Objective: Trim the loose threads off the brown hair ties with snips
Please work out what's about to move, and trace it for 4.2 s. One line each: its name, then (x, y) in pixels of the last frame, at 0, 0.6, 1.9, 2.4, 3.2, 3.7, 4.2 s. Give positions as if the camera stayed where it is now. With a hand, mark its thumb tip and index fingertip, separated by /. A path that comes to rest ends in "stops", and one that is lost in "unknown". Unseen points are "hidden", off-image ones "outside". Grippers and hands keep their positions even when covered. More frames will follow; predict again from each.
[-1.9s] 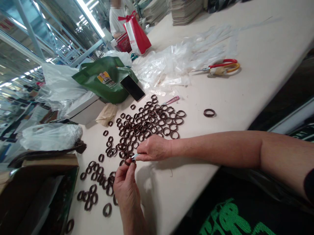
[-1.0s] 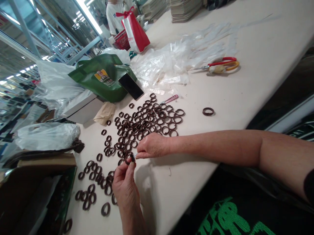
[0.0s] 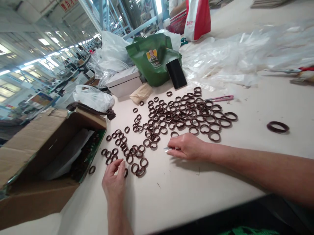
small metal thread snips: (169, 149) (170, 136) stops
left hand: (124, 162)/(122, 162) (138, 159)/(138, 159) (132, 163)/(138, 158) (118, 165)/(120, 159) (141, 177)/(145, 170) (119, 154)/(123, 149) (119, 156)/(126, 149)
right hand: (168, 152)/(175, 153) (169, 138)/(175, 139) stops

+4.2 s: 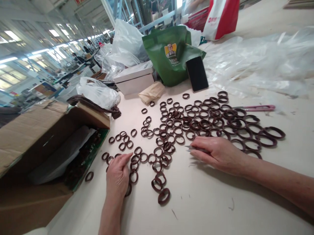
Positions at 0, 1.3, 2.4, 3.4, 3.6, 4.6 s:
brown hair tie: (89, 176) (89, 173) (101, 165) stops
left hand: (123, 165)/(131, 156) (88, 181)/(92, 171) (109, 137)/(116, 134) (150, 143)/(157, 139) (146, 136)/(149, 133) unknown

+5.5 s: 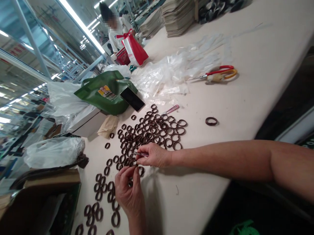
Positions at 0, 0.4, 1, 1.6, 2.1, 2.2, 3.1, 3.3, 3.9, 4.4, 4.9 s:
small metal thread snips: (140, 154) (139, 157) (140, 158) (140, 160) (135, 159) (136, 162) stops
brown hair tie: (133, 166) (135, 165) (139, 169) (139, 168) (135, 170) (135, 170) (137, 171) stops
left hand: (136, 170)/(135, 168) (135, 170)/(129, 164) (136, 171)/(136, 169) (138, 170)/(136, 169) (131, 171)/(130, 172) (131, 170)/(130, 172) (136, 170)/(135, 169) (135, 170)/(134, 169) stops
right hand: (137, 163)/(137, 161) (142, 163)/(140, 160) (142, 166)/(140, 166) (136, 165)/(140, 166) (137, 164)/(142, 163) (137, 165)/(142, 164) (137, 167)/(144, 164) stops

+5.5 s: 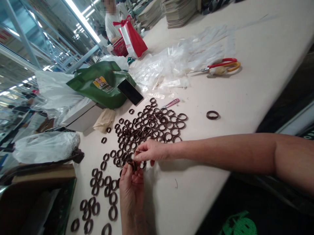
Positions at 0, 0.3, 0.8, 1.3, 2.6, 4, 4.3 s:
small metal thread snips: (136, 154) (135, 156) (141, 154) (142, 141) (143, 152) (138, 156) (137, 161)
left hand: (130, 165)/(130, 162) (134, 164)/(133, 164) (135, 165)/(135, 166) (102, 188)/(105, 183) (117, 192)/(117, 188) (138, 170)/(136, 166) (142, 168)/(140, 167)
right hand: (134, 159)/(135, 161) (133, 162)/(136, 162) (143, 162)/(143, 161) (141, 144)/(140, 142) (141, 154)/(140, 154) (140, 164)/(137, 162) (139, 160)/(138, 160)

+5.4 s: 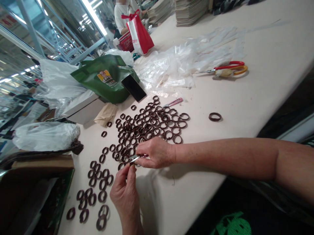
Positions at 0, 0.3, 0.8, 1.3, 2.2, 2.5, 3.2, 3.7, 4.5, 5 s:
small metal thread snips: (137, 159) (137, 159) (136, 160) (137, 159) (139, 157) (139, 157) (138, 156) (140, 144) (140, 165) (141, 169)
brown hair tie: (132, 164) (132, 165) (133, 166) (134, 166) (138, 167) (138, 169) (137, 168) (134, 169) (139, 176) (142, 181)
left hand: (133, 167)/(130, 163) (134, 168)/(132, 164) (137, 168)/(135, 163) (136, 169)/(134, 163) (137, 167)/(131, 163) (134, 167)/(134, 167) (137, 166)/(135, 167) (133, 168)/(130, 170) (136, 172)/(135, 176) (139, 176)/(138, 180)
right hand: (135, 162)/(143, 159) (136, 163)/(144, 160) (136, 163)/(145, 160) (136, 163)/(145, 159) (142, 163)/(143, 164) (141, 165)/(145, 166) (134, 167)/(139, 164) (135, 151)/(141, 153) (138, 173)/(147, 175) (141, 175)/(149, 171)

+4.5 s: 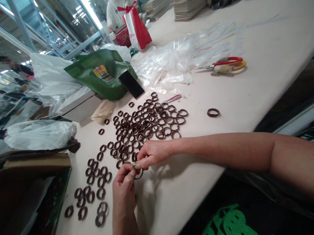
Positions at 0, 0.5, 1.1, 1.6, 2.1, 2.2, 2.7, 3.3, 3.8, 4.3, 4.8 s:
small metal thread snips: (138, 161) (140, 165) (140, 165) (137, 158) (141, 158) (142, 156) (141, 139) (142, 147) (144, 137) (141, 142) (139, 149)
brown hair tie: (138, 172) (141, 177) (140, 176) (139, 173) (140, 168) (140, 165) hidden hidden hidden hidden hidden
left hand: (135, 169)/(134, 172) (138, 172)/(137, 176) (137, 171)/(136, 175) (136, 169)/(134, 174) (136, 167)/(135, 169) (138, 166)/(138, 169) (118, 162)/(120, 158) (83, 196)/(79, 192) (71, 205)/(74, 200) (100, 190)/(100, 188) (108, 173)/(113, 174)
right hand: (137, 169)/(146, 171) (140, 171)/(148, 167) (140, 170)/(148, 165) (138, 163)/(148, 160) (142, 165)/(143, 164) (144, 159)/(143, 159) (144, 138)/(136, 138) (146, 145)/(142, 146) (145, 138)/(141, 137) (144, 141)/(137, 142) (141, 149)/(130, 150)

